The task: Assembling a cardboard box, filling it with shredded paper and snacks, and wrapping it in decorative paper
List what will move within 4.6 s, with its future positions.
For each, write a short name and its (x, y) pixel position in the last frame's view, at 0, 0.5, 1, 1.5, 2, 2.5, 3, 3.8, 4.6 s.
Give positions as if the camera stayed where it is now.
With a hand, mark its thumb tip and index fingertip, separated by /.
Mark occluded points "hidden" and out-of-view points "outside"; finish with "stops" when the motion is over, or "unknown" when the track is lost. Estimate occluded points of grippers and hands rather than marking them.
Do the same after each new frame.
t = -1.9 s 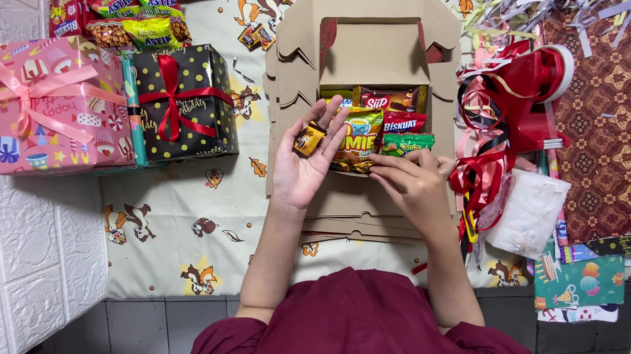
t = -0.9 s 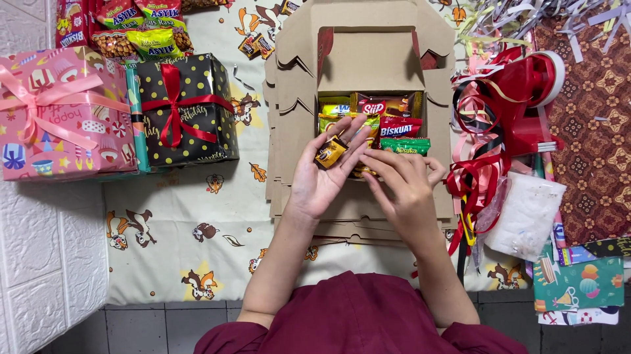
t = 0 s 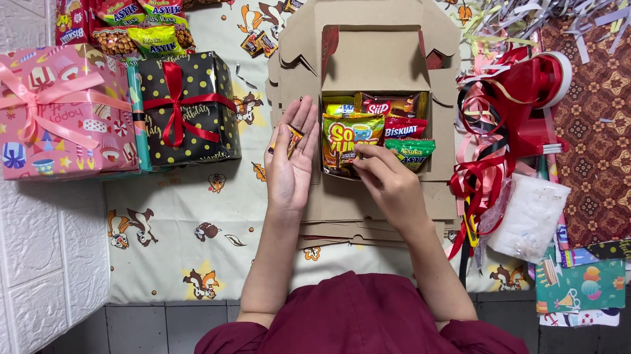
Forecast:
small gold and brown candy: (288, 141) (304, 140) (355, 166) (362, 171) (356, 169) (362, 171) (362, 171) (362, 171) hidden
left hand: (286, 125)/(297, 103) (301, 127)/(318, 104) (350, 154)/(368, 116) (332, 134)/(331, 118) (323, 131)/(313, 107) (310, 132)/(308, 121) (323, 137)/(311, 116) (310, 133)/(310, 127) (308, 132)/(308, 124)
right hand: (355, 164)/(354, 164) (353, 168)/(348, 162) (360, 167)/(364, 156) (375, 164)/(379, 165) (363, 174)/(364, 169) (382, 61)/(379, 43) (347, 28)/(329, 32) (315, 108)/(315, 97) (306, 121)/(315, 126)

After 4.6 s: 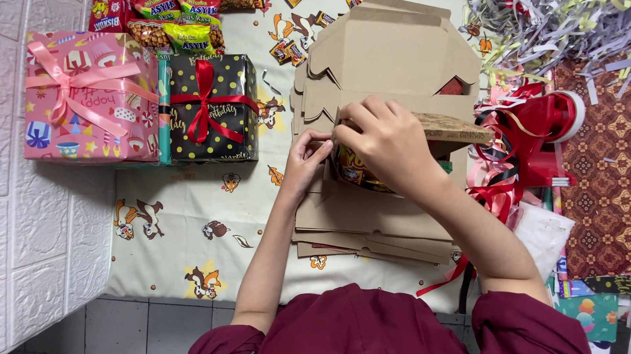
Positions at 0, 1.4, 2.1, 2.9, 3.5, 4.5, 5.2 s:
floral-patterned kraft cardboard snack box: (392, 148) (404, 147) (414, 148) (413, 147) (403, 146) stops
left hand: (333, 139)/(332, 133) (339, 143)/(333, 126) (458, 183)/(479, 147) (433, 192)/(447, 178) (442, 213)/(452, 189) (418, 169)/(434, 141) (423, 172)/(438, 144)
right hand: (340, 129)/(348, 134) (347, 182)/(344, 161) (444, 196)/(448, 188) (457, 169)/(464, 160) (486, 155)/(485, 150) (454, 155)/(462, 148) (458, 160)/(465, 159)

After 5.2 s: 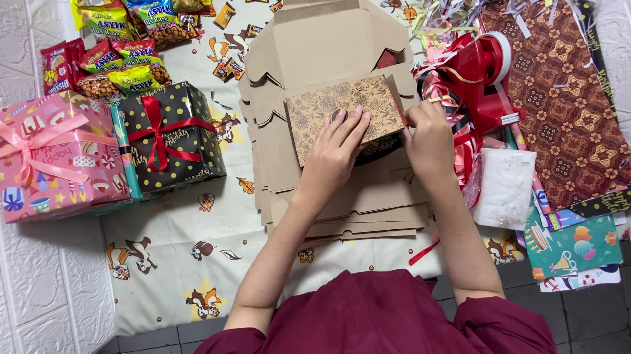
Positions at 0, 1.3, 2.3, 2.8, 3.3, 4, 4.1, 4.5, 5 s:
left hand: (368, 144)/(370, 115) (356, 148)/(351, 113) (333, 178)/(314, 137) (330, 160)/(315, 127) (329, 159)/(311, 126) (328, 158)/(317, 127) (329, 158)/(317, 126) (335, 155)/(334, 134) (332, 151)/(331, 133)
right hand: (404, 126)/(409, 123) (395, 121)/(393, 102) (382, 147)/(374, 128) (379, 141)/(380, 134) (389, 139)/(392, 146) (352, 154)/(344, 128) (351, 154)/(343, 130) (349, 148)/(344, 132) (370, 146)/(388, 110)

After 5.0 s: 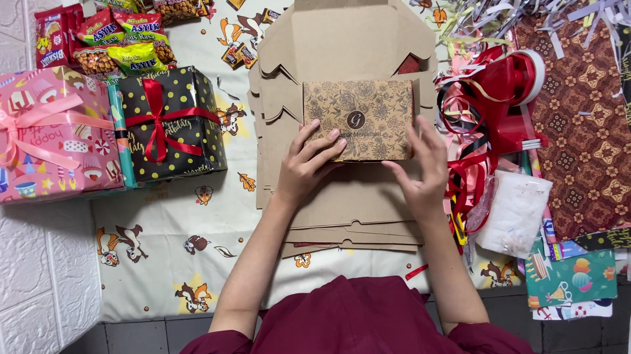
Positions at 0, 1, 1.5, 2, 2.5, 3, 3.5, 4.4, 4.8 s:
left hand: (342, 160)/(344, 142) (342, 165)/(341, 140) (336, 162)/(330, 138) (344, 163)/(342, 140) (342, 162)/(340, 141) (343, 161)/(340, 140) (341, 163)/(320, 119) (342, 165)/(321, 122) (341, 164)/(322, 124)
right hand: (384, 161)/(409, 127) (408, 149)/(411, 140) (400, 157)/(415, 138) (415, 142)/(415, 140) (408, 139)/(410, 138) (413, 140)/(428, 115) (404, 152)/(411, 135) (408, 146)/(409, 154) (404, 147)/(404, 153)

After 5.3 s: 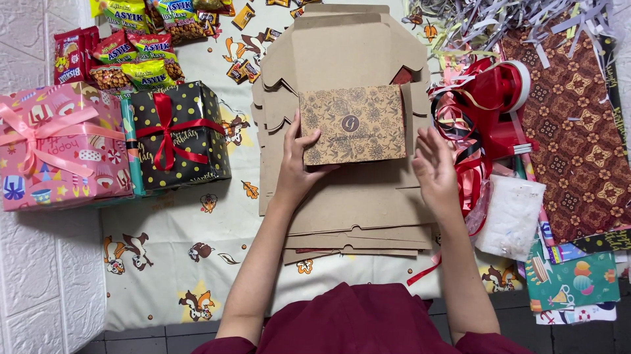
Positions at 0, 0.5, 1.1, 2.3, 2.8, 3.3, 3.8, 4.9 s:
piece of clear tape: hidden hidden hidden hidden (520, 123) (529, 144) (521, 156) (363, 164)
left hand: (340, 168)/(320, 134) (345, 166)/(333, 130) (344, 161)/(350, 137) (344, 159)/(348, 138) stops
right hand: (414, 160)/(429, 130) (381, 158)/(381, 138) (395, 150)/(379, 139) (528, 136)/(530, 132) (525, 127)/(524, 134) (538, 145)/(538, 151) (524, 158)/(528, 156) (364, 165)/(397, 141)

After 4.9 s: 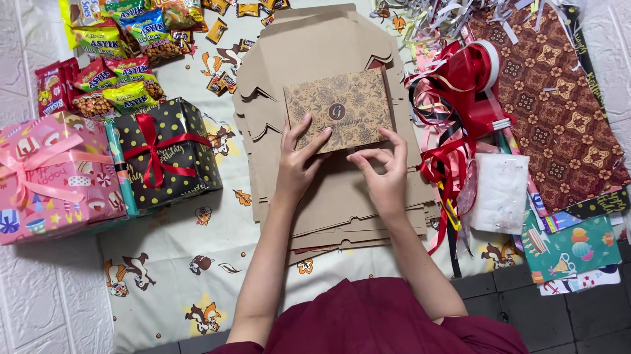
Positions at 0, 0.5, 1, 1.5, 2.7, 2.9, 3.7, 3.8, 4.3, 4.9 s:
left hand: (332, 154)/(330, 131) (329, 157)/(330, 131) (329, 157)/(329, 131) (331, 154)/(329, 130) (332, 154)/(330, 130) (332, 155)/(330, 130) (332, 156)/(332, 130) (332, 155)/(332, 131) (331, 156)/(313, 120) (305, 139)/(282, 115)
right hand: (352, 156)/(381, 129) (343, 149)/(374, 136) (346, 148)/(378, 146) (345, 175)/(359, 153) (347, 147)/(374, 140) (362, 151)/(380, 149) (345, 144)/(346, 142) (346, 146)/(347, 142) (382, 139)/(385, 125) (394, 127)/(400, 105)

